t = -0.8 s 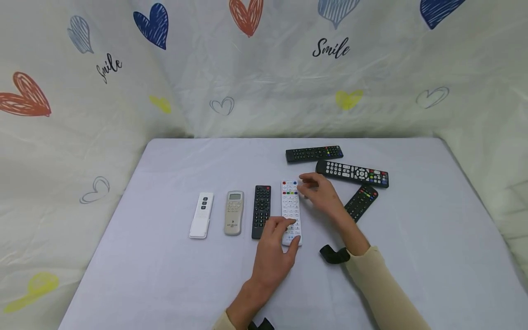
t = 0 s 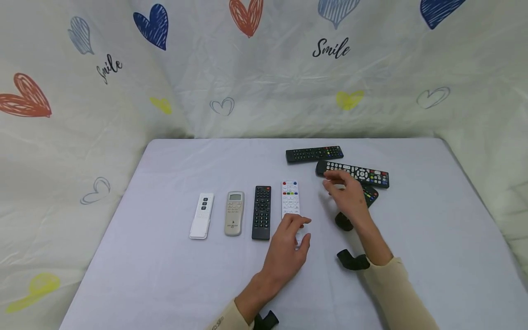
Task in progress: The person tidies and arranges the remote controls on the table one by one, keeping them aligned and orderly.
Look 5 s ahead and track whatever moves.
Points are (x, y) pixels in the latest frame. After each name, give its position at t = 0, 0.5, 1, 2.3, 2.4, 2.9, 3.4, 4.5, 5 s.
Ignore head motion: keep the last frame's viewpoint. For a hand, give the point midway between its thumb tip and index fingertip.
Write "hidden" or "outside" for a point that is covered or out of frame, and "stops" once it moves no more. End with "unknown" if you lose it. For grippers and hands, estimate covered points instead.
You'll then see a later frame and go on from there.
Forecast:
black remote with rounded ends: (357, 207) (357, 207) (357, 207) (356, 208) (357, 208) (353, 210) (350, 213) stops
left hand: (318, 230) (326, 228) (329, 225) (340, 225) (341, 225) (345, 223) (346, 225) (350, 229) (350, 230)
right hand: (332, 177) (345, 178) (362, 179) (379, 192) (378, 193) (376, 195) (374, 197) (366, 192) (363, 189)

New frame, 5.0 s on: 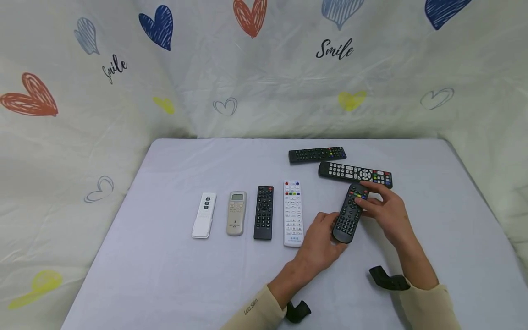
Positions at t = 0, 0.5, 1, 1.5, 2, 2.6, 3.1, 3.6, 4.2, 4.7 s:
black remote with rounded ends: (350, 213) (348, 214) (344, 214) (340, 214) (338, 215) (332, 214) (329, 214) stops
left hand: (352, 231) (352, 232) (349, 232) (347, 232) (346, 232) (341, 231) stops
right hand: (366, 190) (361, 189) (356, 189) (351, 188) (346, 189) (340, 190) (334, 190) (332, 190) (332, 193) (334, 195)

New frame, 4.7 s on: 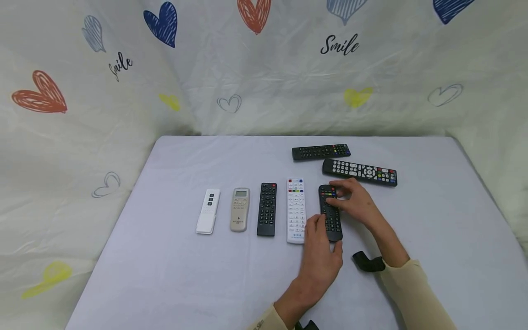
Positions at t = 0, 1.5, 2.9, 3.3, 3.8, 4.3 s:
left hand: (342, 229) (338, 194) (338, 171) (340, 169) stops
right hand: (337, 192) (376, 178) (398, 177) stops

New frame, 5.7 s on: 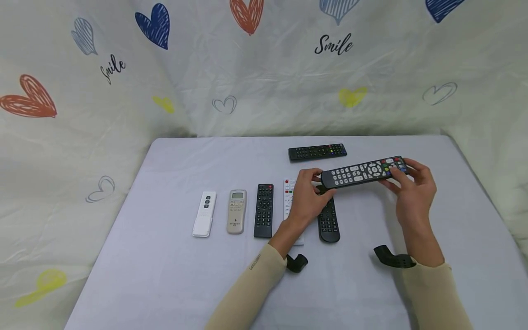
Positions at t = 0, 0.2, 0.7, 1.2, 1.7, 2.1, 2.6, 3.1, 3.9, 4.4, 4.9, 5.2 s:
large black remote with white buttons: (364, 172) (365, 175) (367, 180) (367, 180) (369, 184) (369, 188) (371, 194) (371, 197) (372, 203) (372, 205) stops
left hand: (337, 180) (340, 185) (344, 195) (349, 198) (358, 203) (363, 209) (369, 216) (372, 220) (376, 226) (378, 229) stops
right hand: (406, 163) (407, 163) (405, 163) (403, 163) (402, 163) (398, 165) (395, 166) (394, 168) (390, 170) (387, 172) (384, 173) (382, 174)

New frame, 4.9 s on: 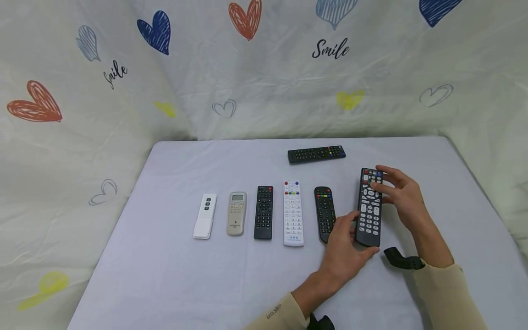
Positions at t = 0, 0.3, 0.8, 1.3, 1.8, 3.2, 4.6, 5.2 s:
left hand: (377, 231) (377, 231) (375, 230) (376, 231) (377, 232) (377, 233) (371, 221) (343, 194)
right hand: (382, 174) (380, 175) (378, 177) (375, 178) (374, 179) (371, 180) (373, 180) (374, 172)

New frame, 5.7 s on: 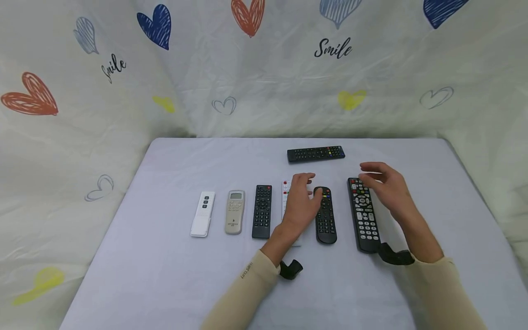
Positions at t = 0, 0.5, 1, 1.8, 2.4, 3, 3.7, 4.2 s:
left hand: (326, 182) (316, 175) (309, 169) (306, 161) (303, 159) (301, 157) stops
right hand: (368, 168) (361, 164) (354, 158) (350, 155) (349, 152) (351, 151) (349, 152) (352, 147)

